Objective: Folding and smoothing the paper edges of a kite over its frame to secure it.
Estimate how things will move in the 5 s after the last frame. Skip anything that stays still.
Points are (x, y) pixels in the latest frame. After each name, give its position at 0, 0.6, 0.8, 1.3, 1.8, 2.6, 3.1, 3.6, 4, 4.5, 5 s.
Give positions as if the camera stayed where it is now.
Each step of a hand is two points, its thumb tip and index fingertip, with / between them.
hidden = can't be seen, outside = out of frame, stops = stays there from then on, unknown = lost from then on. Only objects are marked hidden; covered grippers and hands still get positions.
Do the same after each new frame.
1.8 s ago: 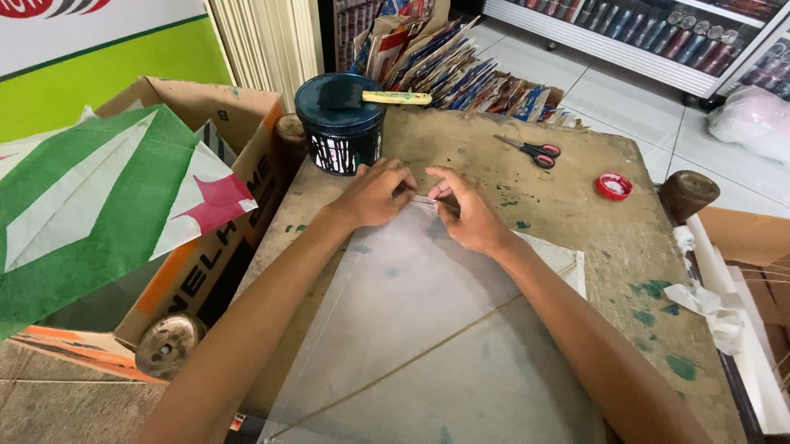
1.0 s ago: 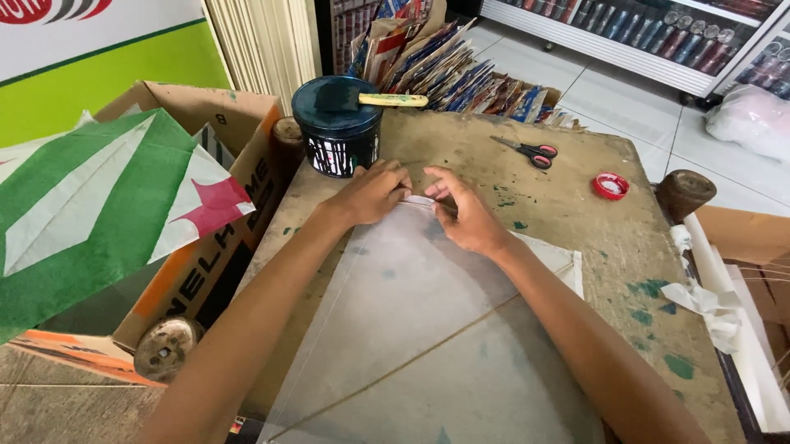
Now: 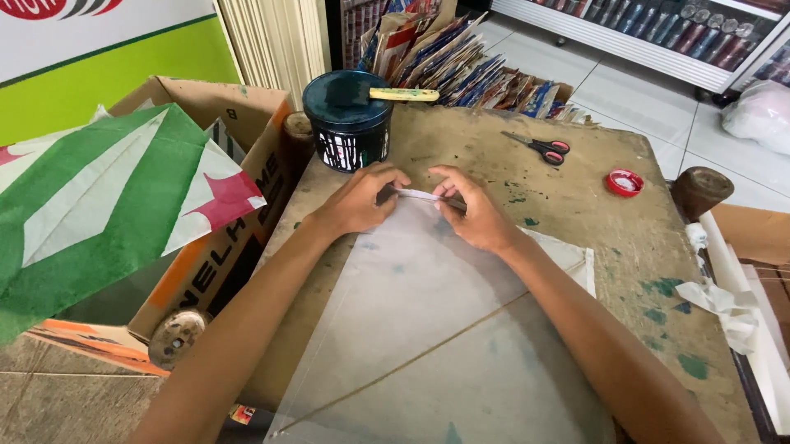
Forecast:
white paper kite with bamboo frame: (441, 342) (441, 341) (441, 342) (441, 343) (443, 342) (443, 343) (443, 341) (441, 344) (444, 337) (456, 331) (459, 331)
left hand: (395, 198)/(404, 190) (388, 199)/(394, 193) (388, 198)/(394, 193) (386, 198)/(391, 197) (388, 204)/(392, 205) (386, 209)/(390, 211) (388, 230)/(413, 212) (439, 225)/(436, 201) (486, 209)/(477, 206) (493, 226)/(484, 211) (495, 226)/(488, 217)
right hand: (437, 203)/(430, 170) (436, 202)/(426, 174) (436, 202)/(425, 176) (433, 202)/(424, 180) (433, 204)/(423, 180) (436, 213)/(422, 179) (450, 209)/(429, 172) (498, 173)/(506, 134) (517, 225)/(512, 177) (579, 238)/(563, 189) (584, 252)/(564, 209)

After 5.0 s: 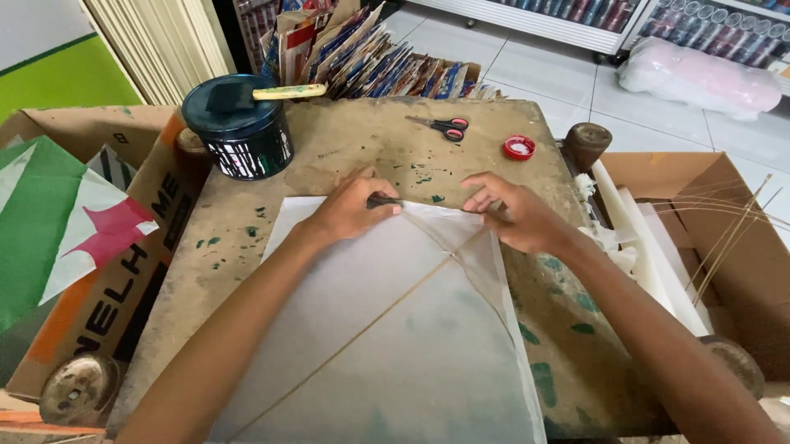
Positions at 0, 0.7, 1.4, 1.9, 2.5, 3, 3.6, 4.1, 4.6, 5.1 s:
left hand: (401, 208)/(397, 200) (401, 208)/(409, 201) (400, 211)/(410, 208) stops
right hand: (484, 218)/(461, 180) (462, 218)/(442, 184) (488, 217)/(465, 178) (493, 220)/(469, 184) (494, 219)/(471, 184) (496, 221)/(474, 186) (496, 219)/(473, 184) (495, 222)/(473, 188) (496, 217)/(480, 183) (494, 217)/(477, 178)

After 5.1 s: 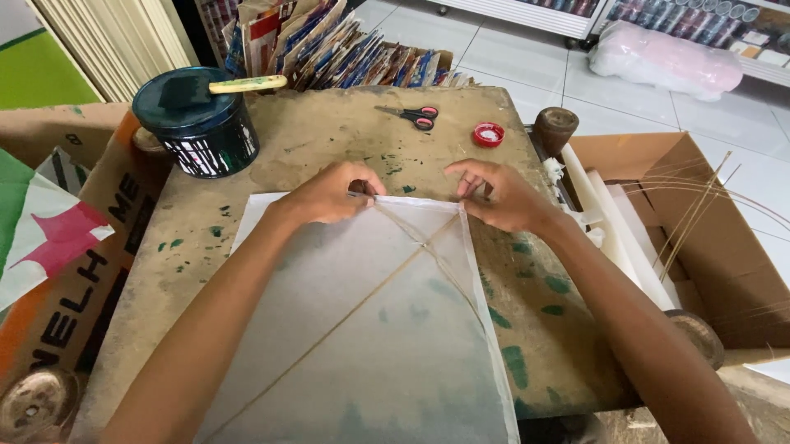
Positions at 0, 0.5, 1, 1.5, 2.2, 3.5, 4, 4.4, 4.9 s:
white paper kite with bamboo frame: (358, 305) (359, 304) (359, 305) (360, 300) (347, 288) (337, 304) (342, 300) (361, 206) (369, 156)
left hand: (372, 203)/(380, 199) (372, 202)/(380, 198) (373, 200)/(386, 200) (377, 214)/(385, 220) (390, 205)/(371, 212) (388, 213)/(376, 221) (464, 209)/(394, 243) (688, 262)/(572, 233) (642, 109)/(614, 104)
right hand: (465, 205)/(446, 166) (485, 204)/(459, 206) (480, 211)/(462, 193) (471, 225)/(459, 199) (463, 223)/(447, 208) (456, 235)/(435, 234) (442, 227)/(442, 205) (435, 219)/(478, 220) (437, 229)/(455, 170)

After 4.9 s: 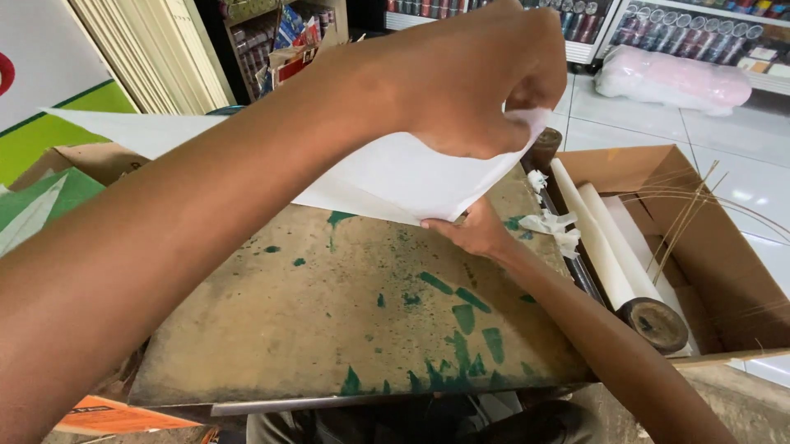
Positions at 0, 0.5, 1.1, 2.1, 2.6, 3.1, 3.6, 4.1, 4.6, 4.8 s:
white paper kite with bamboo frame: (358, 160) (339, 120) (342, 131) (357, 168) (349, 188) (350, 211) (349, 211) (348, 229) stops
left hand: (521, 114)/(481, 110) (549, 105)/(589, 113) (389, 276)/(415, 256) (393, 321)/(424, 277) (391, 332)/(427, 285) (401, 325)/(431, 292) (400, 331)/(436, 306) (395, 352)/(432, 321) (386, 362)/(423, 323) (366, 364)/(401, 327)
right hand: (422, 224)/(439, 177) (424, 235)/(455, 194) (436, 258)/(429, 212) (437, 287)/(428, 241) (430, 296)/(422, 225) (437, 305)/(476, 216) (443, 318)/(448, 248) (460, 328)/(445, 285) (436, 364)/(428, 305) (432, 366)/(425, 305)

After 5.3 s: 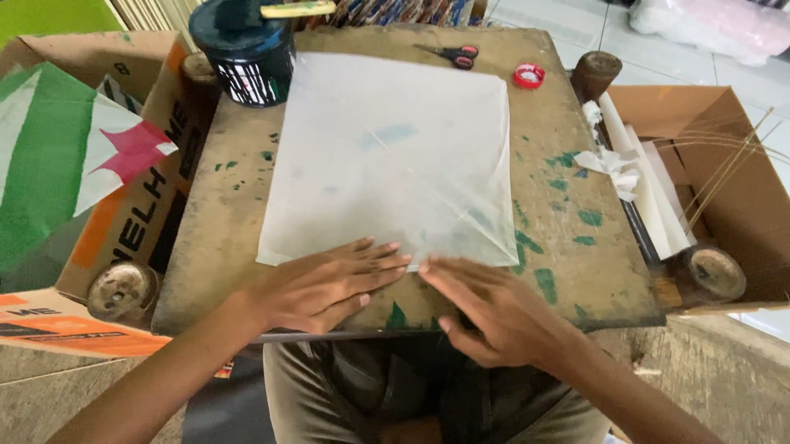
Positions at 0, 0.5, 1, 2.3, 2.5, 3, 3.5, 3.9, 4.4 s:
white paper kite with bamboo frame: (395, 160) (395, 160) (395, 160) (392, 154) (399, 161) (405, 167) stops
left hand: (370, 301)/(407, 271) (373, 305)/(408, 269) (414, 195)/(427, 175) (458, 209)/(466, 168) (429, 175)/(435, 137) (376, 98)/(366, 70) (371, 87)/(356, 59) (372, 87)/(360, 58) (374, 89)/(375, 62)
right hand: (443, 316)/(423, 269) (471, 305)/(450, 251) (462, 224)/(447, 195) (460, 221)/(458, 195) (455, 227)/(454, 195) (456, 227)/(458, 190) (464, 225)/(459, 185) (465, 233)/(453, 203) (465, 224)/(457, 193)

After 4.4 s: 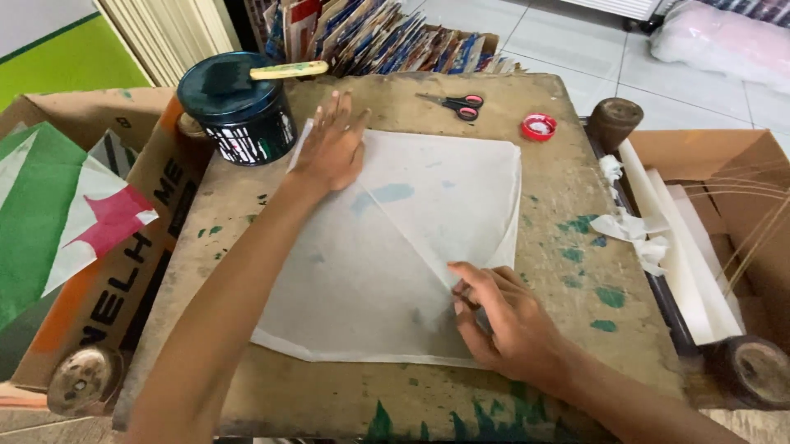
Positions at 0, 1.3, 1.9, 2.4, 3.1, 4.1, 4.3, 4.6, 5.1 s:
white paper kite with bamboo frame: (400, 236) (408, 232) (404, 235) (395, 224) (410, 229) (424, 139) (429, 103) (344, 108) (343, 153)
left hand: (368, 140)/(370, 111) (376, 122)/(346, 96) (370, 116)/(358, 94) (420, 210)/(420, 211) (516, 93)/(507, 87) unknown
right hand: (458, 305)/(448, 269) (464, 315)/(455, 275) (460, 304)/(448, 272) (514, 210)/(531, 172) (541, 127)/(566, 100) unknown

